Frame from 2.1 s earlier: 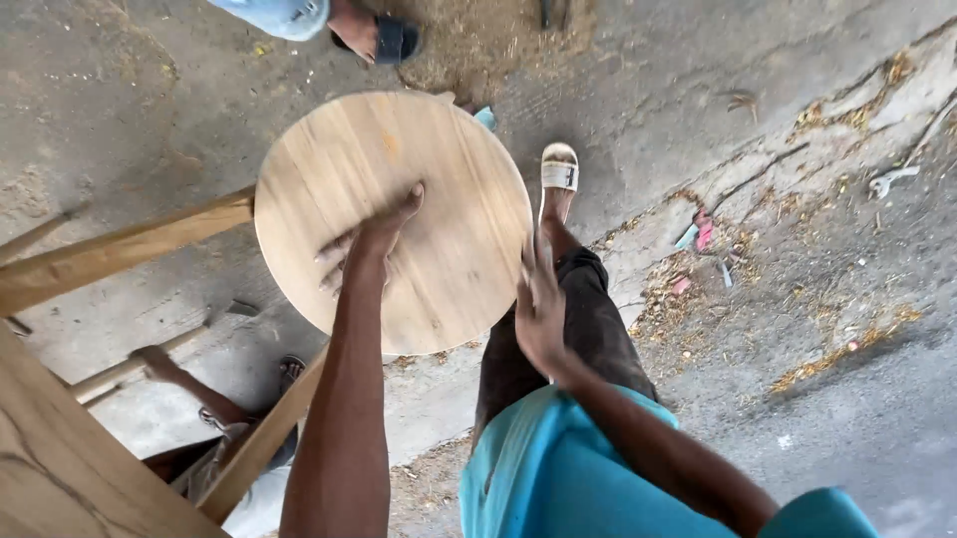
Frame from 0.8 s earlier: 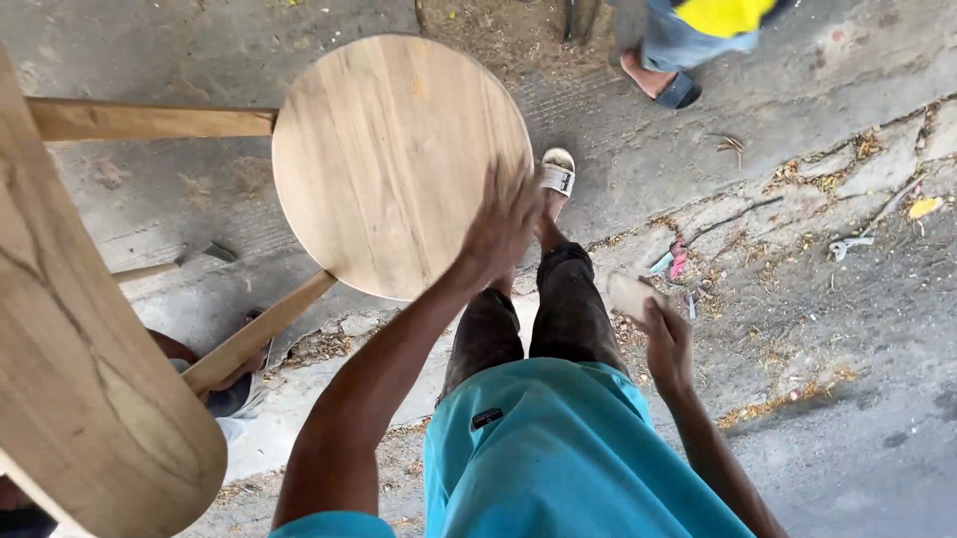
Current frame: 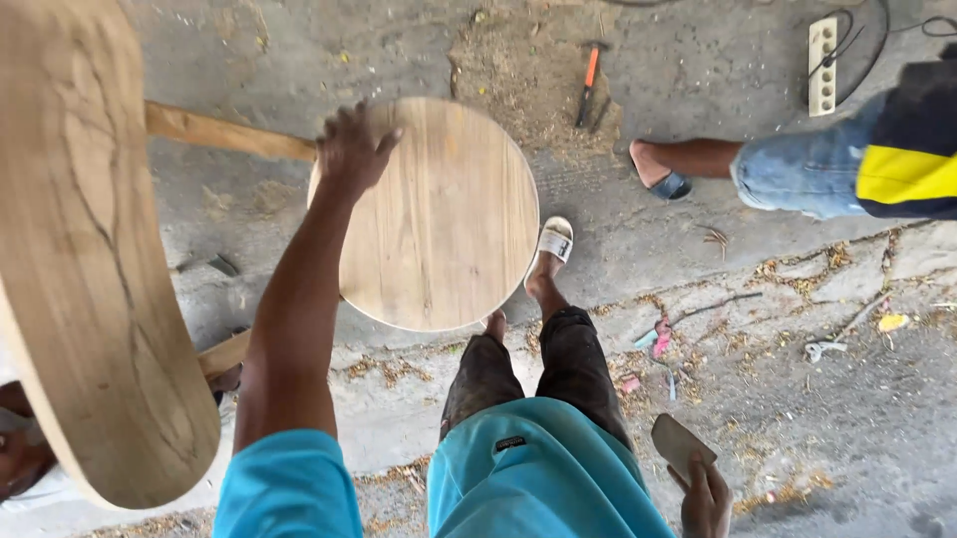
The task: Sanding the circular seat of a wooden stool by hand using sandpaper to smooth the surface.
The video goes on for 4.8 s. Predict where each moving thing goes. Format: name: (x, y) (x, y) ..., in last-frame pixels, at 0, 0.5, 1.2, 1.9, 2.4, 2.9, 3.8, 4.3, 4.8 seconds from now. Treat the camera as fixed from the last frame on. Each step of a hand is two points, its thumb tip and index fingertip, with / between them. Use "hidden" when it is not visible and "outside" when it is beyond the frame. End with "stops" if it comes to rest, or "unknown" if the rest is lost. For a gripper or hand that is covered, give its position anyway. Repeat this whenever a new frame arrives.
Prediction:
folded piece of sandpaper: (682, 447) (696, 377) (568, 123) (412, 104) (413, 96) (367, 96) (391, 97) (367, 115) hidden
left hand: (401, 128)/(365, 102) (471, 110)/(433, 79) (364, 134)/(351, 129) (340, 166)/(303, 179) (338, 165)/(301, 177) (321, 175)/(312, 185) (337, 175)/(319, 188) (320, 180)/(292, 184) (318, 177)/(291, 183)
right hand: (691, 456)/(685, 445) (714, 380)/(705, 380) (568, 118)/(551, 125) (408, 140)/(392, 97) (404, 138)/(390, 94) (364, 136)/(364, 105) (391, 132)/(372, 97) (376, 164)/(356, 115) (395, 132)/(364, 140)

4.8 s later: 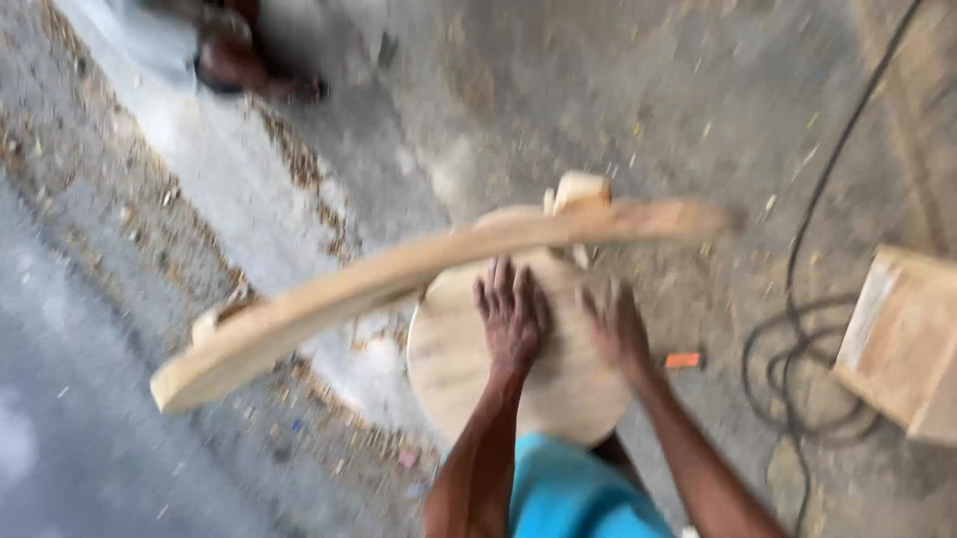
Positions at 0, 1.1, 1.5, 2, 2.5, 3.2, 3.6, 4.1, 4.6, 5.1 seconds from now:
folded piece of sandpaper: hidden (636, 364) (635, 372) (620, 439) (629, 438) (503, 534) (536, 537) (561, 531) (481, 533) (411, 440)
left hand: (536, 292)/(522, 267) (540, 295)/(527, 268) (543, 293)/(525, 266) (543, 299)/(528, 273) (549, 297)/(531, 271) (595, 493)/(621, 463) (642, 363)/(640, 326) (466, 391)/(427, 359) unknown
right hand: (596, 321)/(581, 299) (627, 362)/(639, 326) (631, 379)/(644, 347) (611, 448)/(630, 421) (611, 441)/(640, 422) outside/(505, 529) outside outside/(558, 525) (490, 521)/(485, 508) (524, 415)/(539, 402)

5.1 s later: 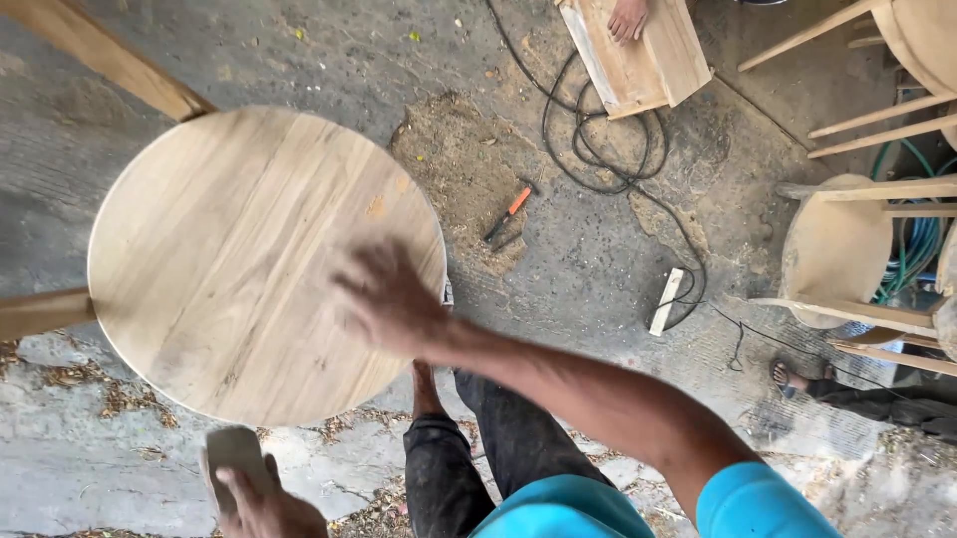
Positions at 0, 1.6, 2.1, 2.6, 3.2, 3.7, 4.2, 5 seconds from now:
folded piece of sandpaper: (233, 463) hidden hidden hidden (136, 423) (248, 376) (314, 348) (208, 396)
left hand: (260, 472)/(221, 466) (168, 374)/(140, 358) unknown
right hand: (341, 315)/(331, 283) (337, 292)/(323, 246) (335, 289)/(321, 245) (341, 293)/(325, 252) (321, 299)/(293, 258) (382, 224)/(374, 210) (361, 231)/(317, 213) (330, 286)/(292, 266)

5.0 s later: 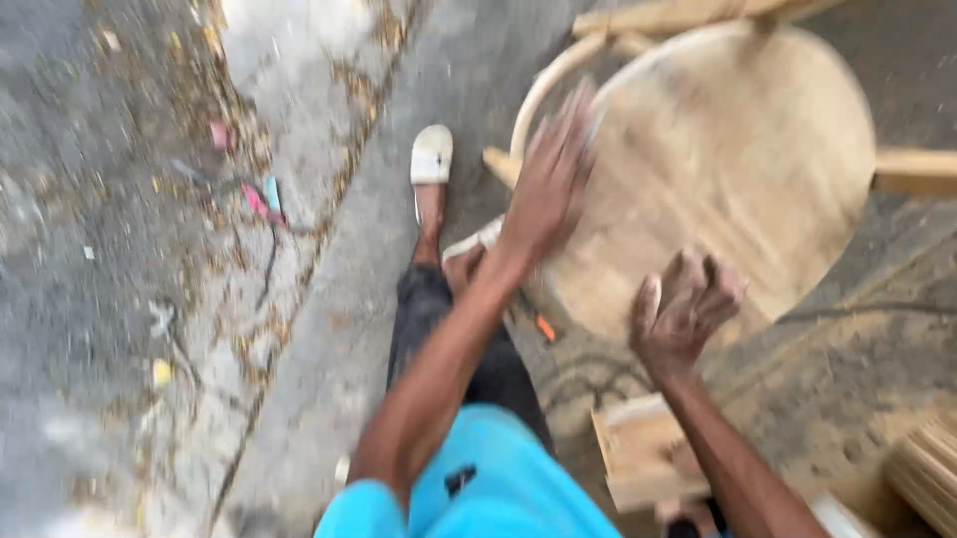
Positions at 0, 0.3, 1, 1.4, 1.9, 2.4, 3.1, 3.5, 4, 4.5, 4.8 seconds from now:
folded piece of sandpaper: (589, 127) (639, 86) (636, 67) (689, 38) (700, 66) (715, 59) (733, 48) (749, 40) (703, 33) (469, 248) (565, 246)
left hand: (590, 148)/(583, 97) (636, 116)/(644, 56) (627, 98)/(664, 42) (665, 68)/(709, 30) (657, 75)/(750, 18) (666, 61)/(744, 23) (683, 55)/(760, 16) (682, 50)/(770, 8) (638, 75)/(716, 15) (465, 240)/(460, 248) (539, 241)/(523, 259)
right hand: (652, 275)/(688, 247) (654, 277)/(687, 250) (644, 276)/(683, 246) (644, 281)/(682, 251) (641, 282)/(682, 250) (643, 279)/(681, 249) (646, 280)/(681, 252) (648, 279)/(682, 252) (641, 281)/(681, 250) (656, 276)/(699, 259) (592, 265)/(583, 225)

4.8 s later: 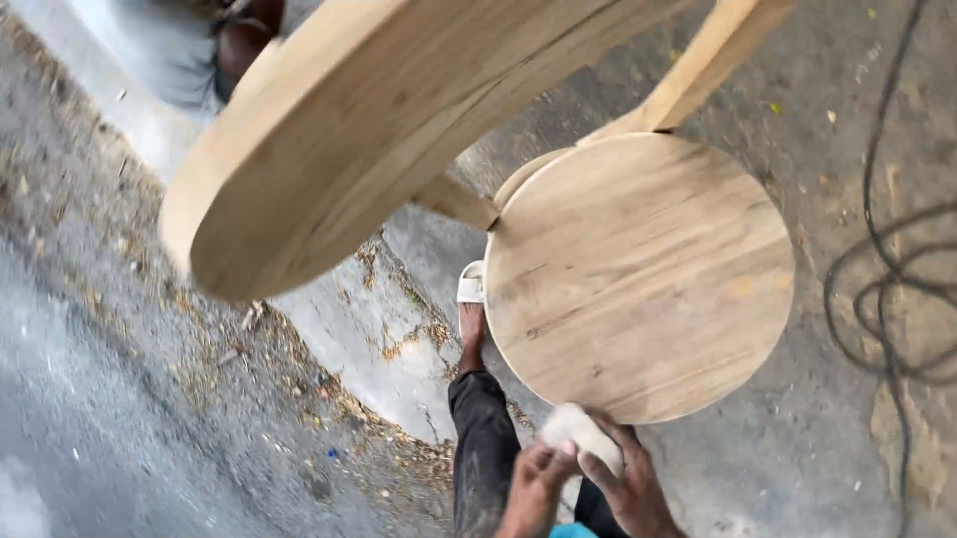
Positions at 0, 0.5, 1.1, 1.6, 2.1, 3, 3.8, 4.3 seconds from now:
folded piece of sandpaper: (582, 438) (727, 460) (746, 388) (750, 377) (779, 351) (694, 430) (786, 361) (742, 370)
left hand: (570, 452)/(583, 461) (580, 263)/(587, 221) (647, 174)/(627, 136) (655, 171)/(628, 138) stops
right hand: (591, 462)/(573, 413) (709, 448)/(729, 438) (735, 371)/(771, 363) (730, 367)/(769, 363) (749, 339)/(790, 338) (664, 397)/(727, 413) (761, 349)/(792, 348) (727, 356)/(764, 358)

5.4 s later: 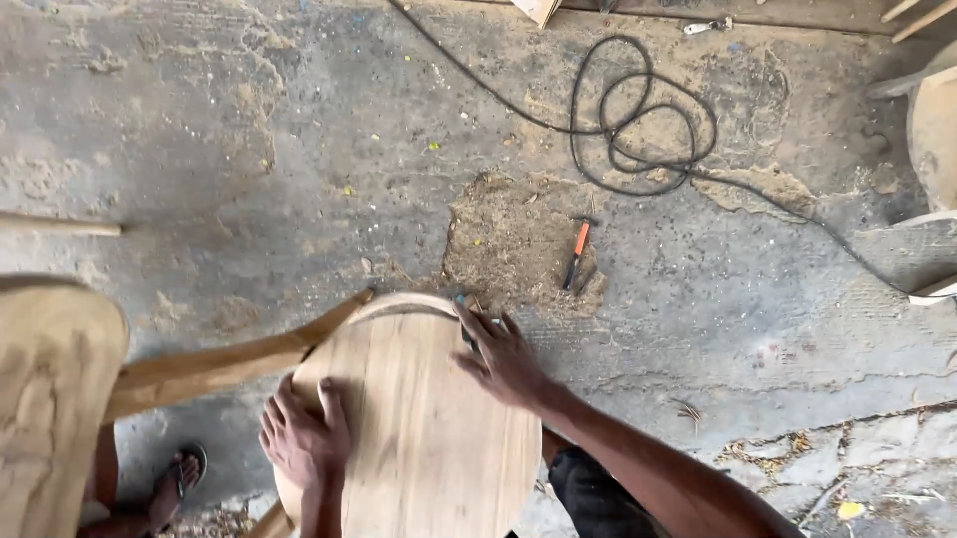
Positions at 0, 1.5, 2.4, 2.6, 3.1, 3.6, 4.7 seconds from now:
folded piece of sandpaper: (468, 326) (359, 342) (383, 319) (506, 368) (508, 369) (525, 371) outside
left hand: (322, 389)/(287, 384) (319, 374)/(295, 393) (314, 371)/(289, 390) (318, 369)/(294, 388) (317, 370)/(291, 389) (328, 378)/(296, 378) (340, 384)/(301, 380)
right hand: (455, 366)/(460, 311) (385, 351)/(344, 333) (406, 328)/(376, 312) (509, 373)/(486, 346) (502, 375)/(492, 350) (527, 395)/(524, 371) (508, 533)/(524, 505)

